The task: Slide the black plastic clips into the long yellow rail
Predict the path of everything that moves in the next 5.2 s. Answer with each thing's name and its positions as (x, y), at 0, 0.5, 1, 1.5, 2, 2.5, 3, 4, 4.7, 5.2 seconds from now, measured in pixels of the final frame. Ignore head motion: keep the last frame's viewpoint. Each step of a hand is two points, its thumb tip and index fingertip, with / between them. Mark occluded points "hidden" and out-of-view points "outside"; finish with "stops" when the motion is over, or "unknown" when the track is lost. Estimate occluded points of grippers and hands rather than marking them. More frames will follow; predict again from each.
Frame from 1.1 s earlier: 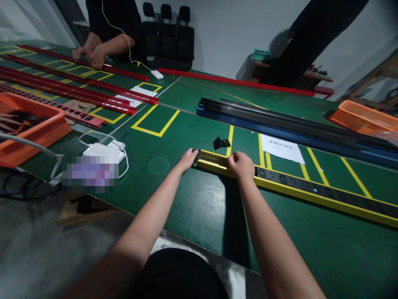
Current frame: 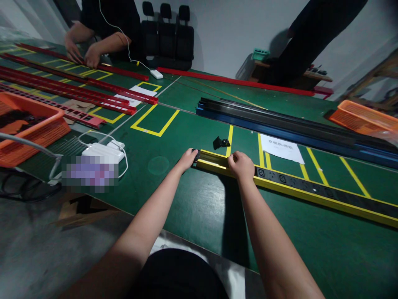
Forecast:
left hand: (197, 150)/(198, 154) (197, 150)/(198, 154) (197, 150)/(198, 154) (198, 150)/(198, 154) (198, 150)/(199, 153) (204, 156)/(198, 153) (203, 157)/(199, 154) (200, 150)/(200, 154) (208, 168)/(204, 144) (206, 168)/(204, 148)
right hand: (232, 156)/(232, 159) (232, 156)/(232, 158) (232, 156)/(232, 159) (232, 156)/(232, 158) (232, 156)/(232, 158) (232, 156)/(232, 159) (231, 156)/(232, 159) (223, 157)/(226, 160) (218, 154)/(224, 154) (236, 164)/(247, 157)

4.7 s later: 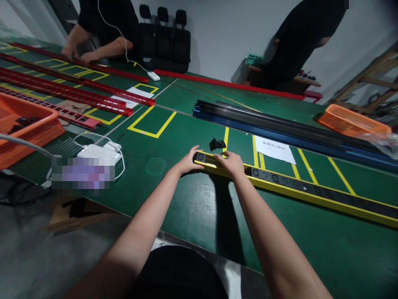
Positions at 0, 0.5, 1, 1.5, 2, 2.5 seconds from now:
black plastic socket clip: (200, 157) hidden hidden hidden hidden (247, 170)
black plastic clip: (214, 145) (214, 145) (214, 145) (213, 142) (192, 140) hidden
left hand: (204, 169)/(200, 145) (202, 169)/(201, 149) (204, 144)/(201, 134) (214, 150)/(215, 140) (193, 138)/(192, 135) unknown
right hand: (215, 155)/(220, 155) (232, 165)/(242, 158) (227, 155)/(231, 150) (229, 156)/(233, 154) (229, 156)/(232, 155) (215, 157)/(218, 160)

